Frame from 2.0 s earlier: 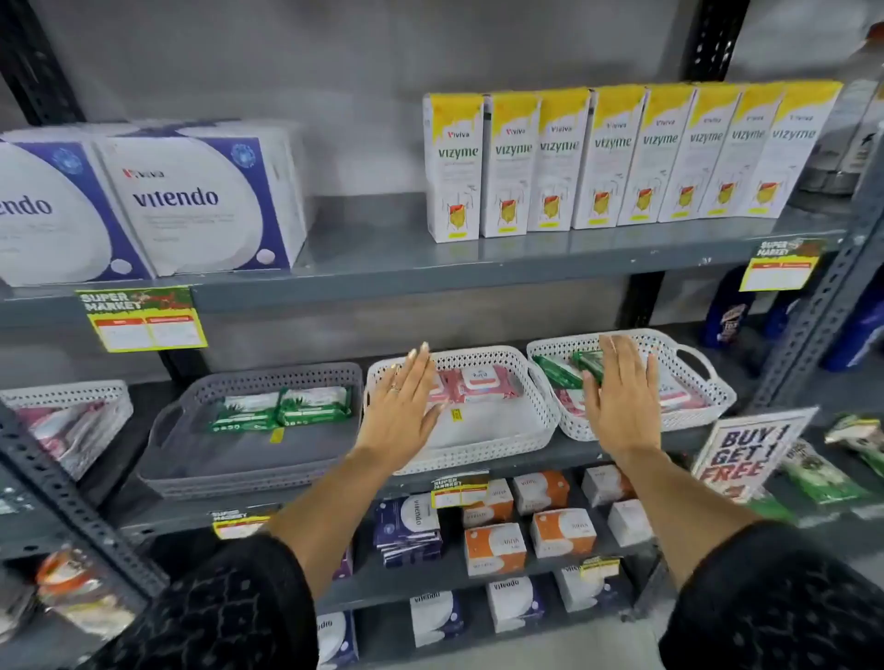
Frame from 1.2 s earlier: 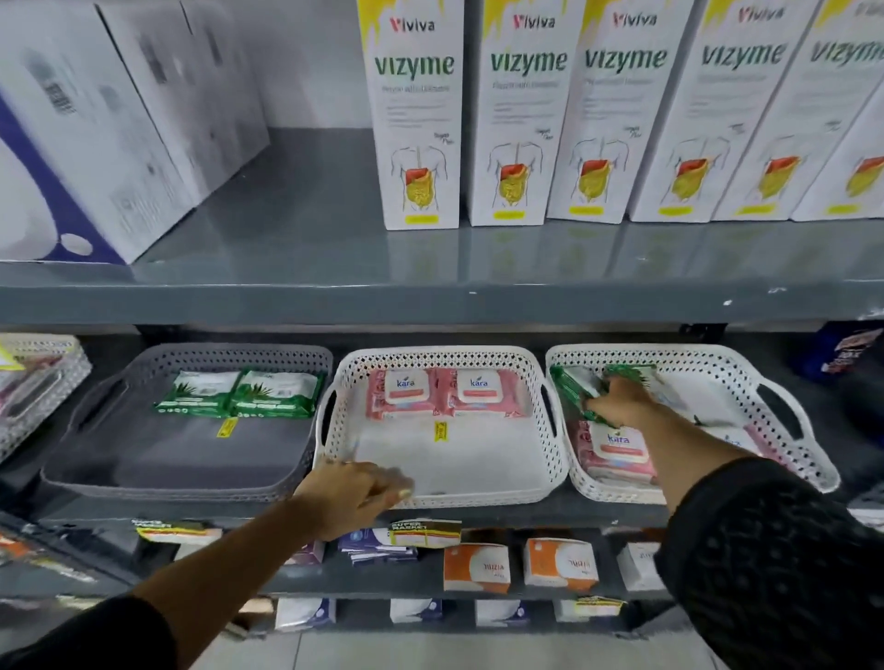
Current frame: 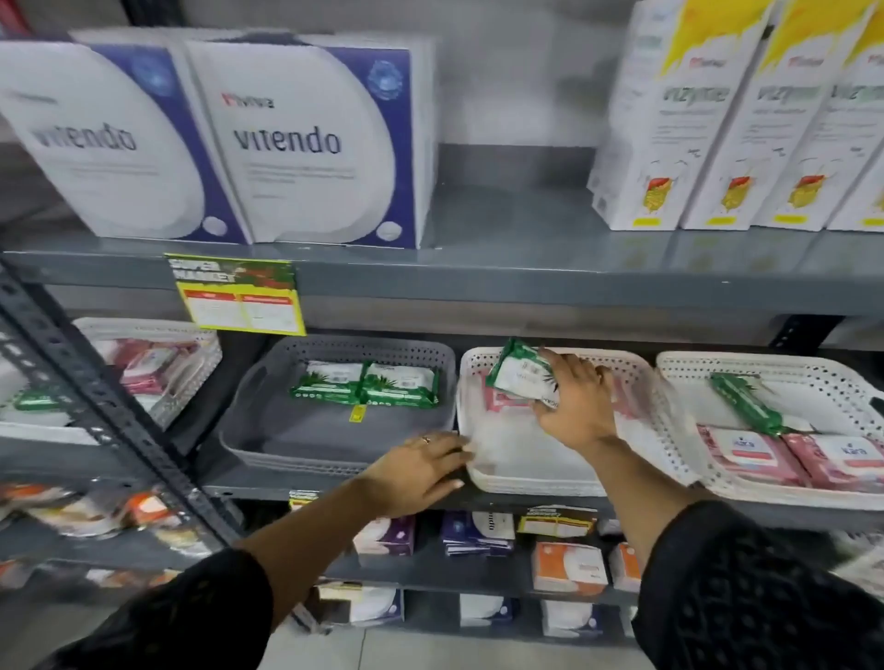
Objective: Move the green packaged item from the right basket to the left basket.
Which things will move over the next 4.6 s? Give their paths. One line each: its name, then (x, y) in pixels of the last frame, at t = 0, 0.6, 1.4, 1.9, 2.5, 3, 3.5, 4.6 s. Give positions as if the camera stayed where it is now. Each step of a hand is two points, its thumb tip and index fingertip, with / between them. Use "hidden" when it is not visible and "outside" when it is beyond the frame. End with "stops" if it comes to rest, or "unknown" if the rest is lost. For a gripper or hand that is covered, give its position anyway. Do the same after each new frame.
green wipes pack: (524, 376) (346, 396) (325, 421) stops
green wipes pack: (750, 402) (750, 402) (750, 402) (749, 394) (744, 395) (720, 354) (518, 364) (410, 404)
left hand: (460, 479)/(467, 453) (295, 470)/(276, 460) (458, 452)/(442, 439) (604, 490)/(576, 475) (656, 487)/(618, 480) (601, 486)/(587, 481) (434, 477)/(443, 456) (408, 467)/(400, 448)
right hand: (535, 408)/(545, 356) (345, 423)/(348, 365) (568, 351)/(563, 347) (754, 417)/(769, 418) (739, 425)/(785, 410) (719, 383)/(765, 362) (533, 400)/(548, 351) (449, 379)/(452, 382)

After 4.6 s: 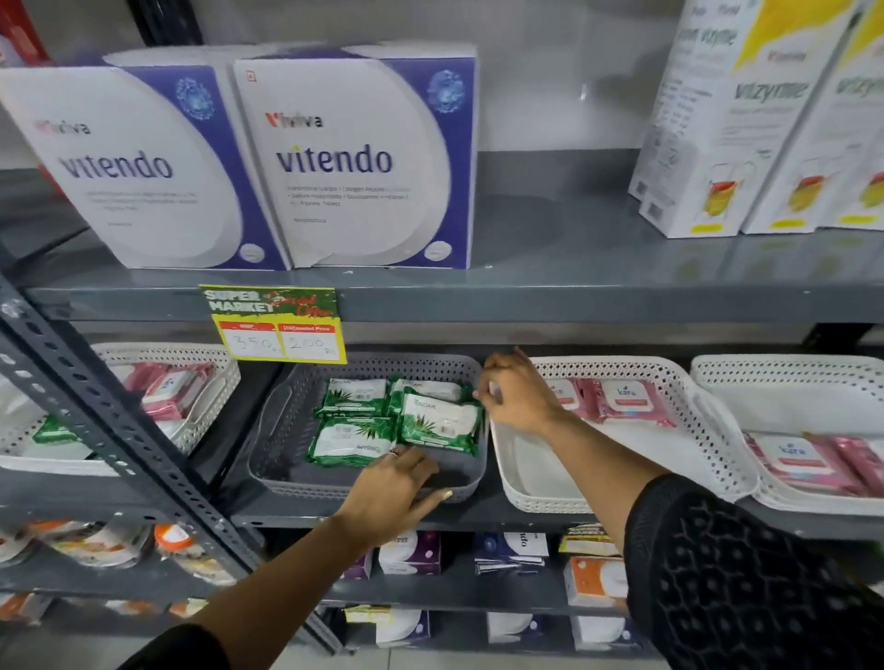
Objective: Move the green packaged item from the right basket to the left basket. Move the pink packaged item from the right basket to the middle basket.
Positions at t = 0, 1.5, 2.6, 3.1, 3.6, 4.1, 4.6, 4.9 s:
pink Kara wipes pack: (798, 460) (761, 378) (553, 427) (561, 429) stops
pink Kara wipes pack: (867, 463) (867, 463) (867, 463) (867, 463) (845, 463) (736, 369) (639, 408) (630, 421)
left hand: (447, 491)/(435, 470) (680, 501)/(684, 487) (566, 505)/(556, 483) (785, 535)/(758, 472) (770, 503)/(780, 467) (672, 513)/(684, 475) (593, 503)/(583, 487) (599, 501)/(594, 485)
right hand: (481, 395)/(484, 398) (770, 410)/(779, 363) (569, 446)/(567, 381) (815, 428)/(800, 405) (881, 493)/(865, 432) (773, 411)/(772, 351) (688, 426)/(652, 379) (655, 448)/(639, 390)

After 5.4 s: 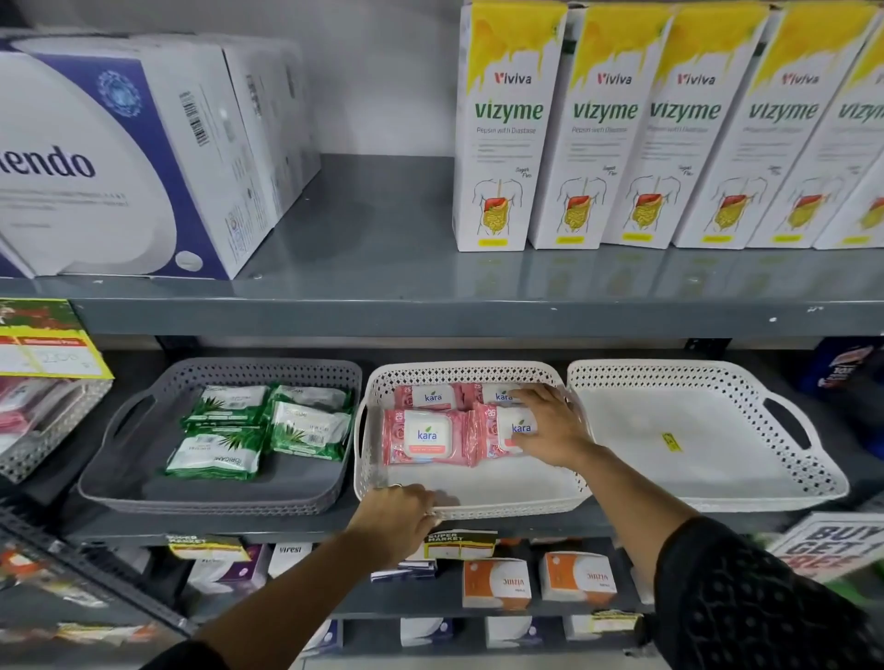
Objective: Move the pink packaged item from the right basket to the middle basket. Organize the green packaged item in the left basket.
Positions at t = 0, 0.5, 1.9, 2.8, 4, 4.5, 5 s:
green wipes pack: (308, 430) (308, 430) (308, 430) (298, 436) (303, 445) (303, 445) (295, 452)
pink Kara wipes pack: (511, 428) (509, 442) (525, 446) stops
left hand: (444, 508)/(443, 493) (440, 507)/(432, 499) (384, 507)/(391, 458) (200, 507)/(192, 500) (168, 514)/(163, 500) (166, 513)/(156, 511) (200, 426)/(206, 399)
right hand: (510, 435)/(510, 389) (496, 416)/(500, 387) (407, 420)/(404, 403) (269, 434)/(277, 399) (194, 447)/(213, 403) (201, 456)/(216, 412) (272, 425)/(297, 395)

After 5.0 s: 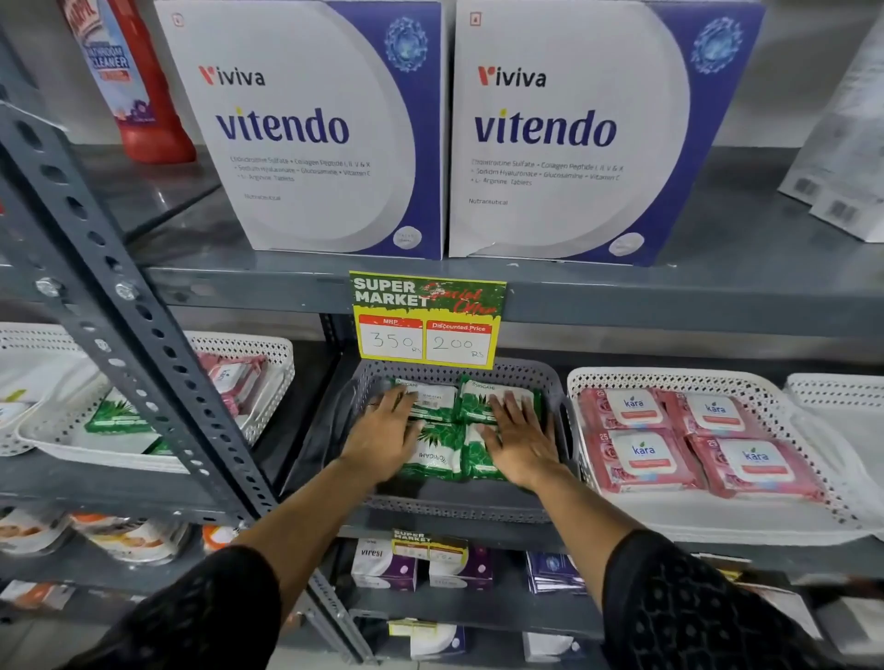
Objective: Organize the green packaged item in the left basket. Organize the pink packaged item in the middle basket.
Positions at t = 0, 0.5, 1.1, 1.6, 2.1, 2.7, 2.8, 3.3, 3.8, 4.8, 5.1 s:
left hand: (419, 421)/(415, 393) (431, 432)/(427, 406) (429, 426)/(430, 398) (431, 425)/(432, 400) (428, 429)/(424, 398) (435, 431)/(426, 401) (438, 449)/(426, 402) (433, 451)/(422, 404) (441, 453)/(425, 404) (457, 414)/(447, 384) (599, 417)/(580, 378)
right hand: (480, 424)/(493, 394) (476, 433)/(491, 407) (476, 435)/(480, 403) (473, 432)/(480, 402) (475, 435)/(480, 403) (474, 439)/(480, 404) (473, 452)/(482, 405) (477, 451)/(482, 406) (478, 450)/(480, 410) (550, 410)/(539, 387) (706, 434)/(697, 411)

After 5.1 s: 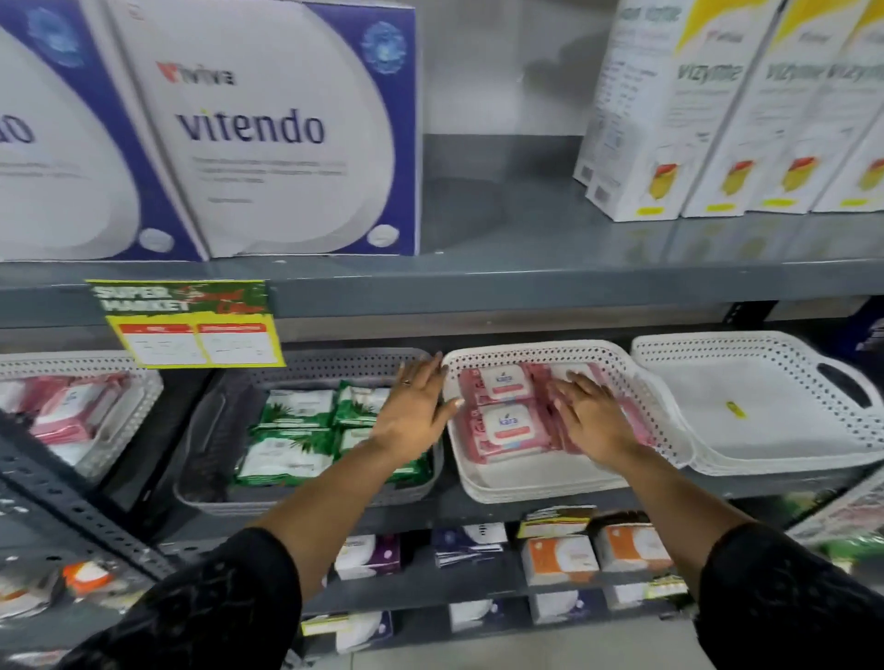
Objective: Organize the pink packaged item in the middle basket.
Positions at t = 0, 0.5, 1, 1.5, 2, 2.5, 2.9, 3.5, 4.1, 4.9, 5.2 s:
green wipes pack: (286, 457) (286, 457) (286, 457) (286, 457) (286, 457) (286, 457) (286, 457) (286, 457) (298, 461) (302, 435) (303, 434)
green wipes pack: (383, 456) (383, 456) (383, 456) (383, 456) (383, 456) (383, 456) (383, 456) (383, 456) (374, 455) (371, 433) (372, 433)
pink Kara wipes pack: (608, 421) (594, 421) (589, 423) (589, 426) (589, 426) (586, 430) (587, 428) (595, 429) stops
left hand: (458, 397)/(444, 361) (526, 407)/(496, 370) (533, 408)/(512, 371) (532, 412)/(511, 376) (528, 402)/(511, 374) (529, 406)/(516, 376) (528, 404)/(515, 376) (503, 398)/(501, 367) (301, 433)/(295, 399) (306, 413)/(298, 387) (307, 413)/(293, 388)
right hand: (558, 399)/(555, 379) (587, 405)/(582, 372) (577, 402)/(567, 369) (576, 406)/(565, 375) (582, 389)/(568, 367) (572, 401)/(563, 372) (571, 398)/(562, 370) (560, 384)/(547, 362) (366, 443)/(369, 401) (361, 426)/(363, 389) (361, 425)/(363, 390)

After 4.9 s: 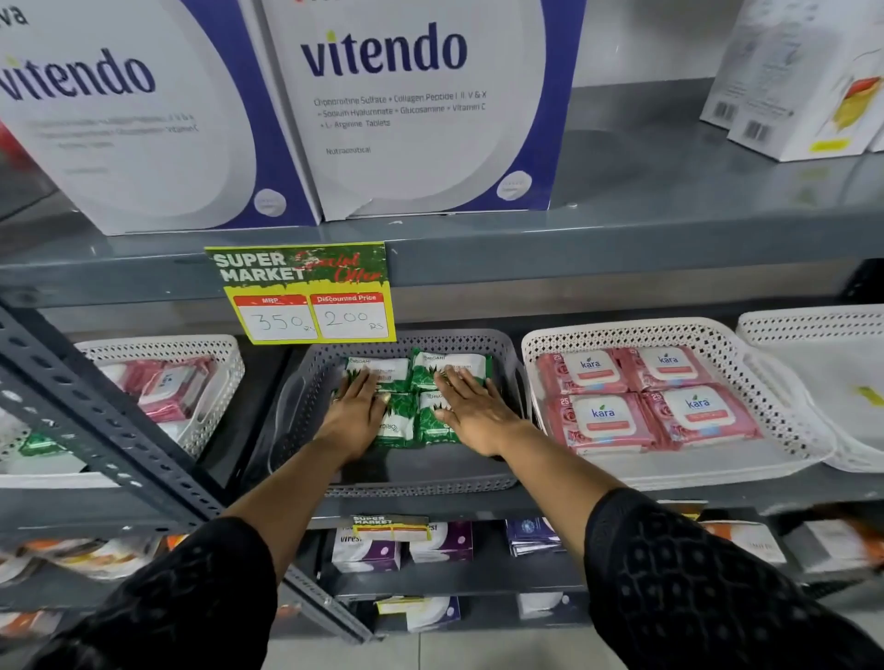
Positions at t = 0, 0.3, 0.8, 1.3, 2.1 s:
green wipes pack: (449, 417) (450, 417) (470, 414) stops
left hand: (382, 396)/(371, 370) (383, 396)/(367, 371) (453, 349)/(446, 340) (605, 403)/(582, 370) (608, 393)/(578, 356)
right hand: (439, 410)/(438, 371) (439, 409)/(438, 373) (534, 363)/(526, 329) (674, 407)/(671, 364) (666, 391)/(659, 356)

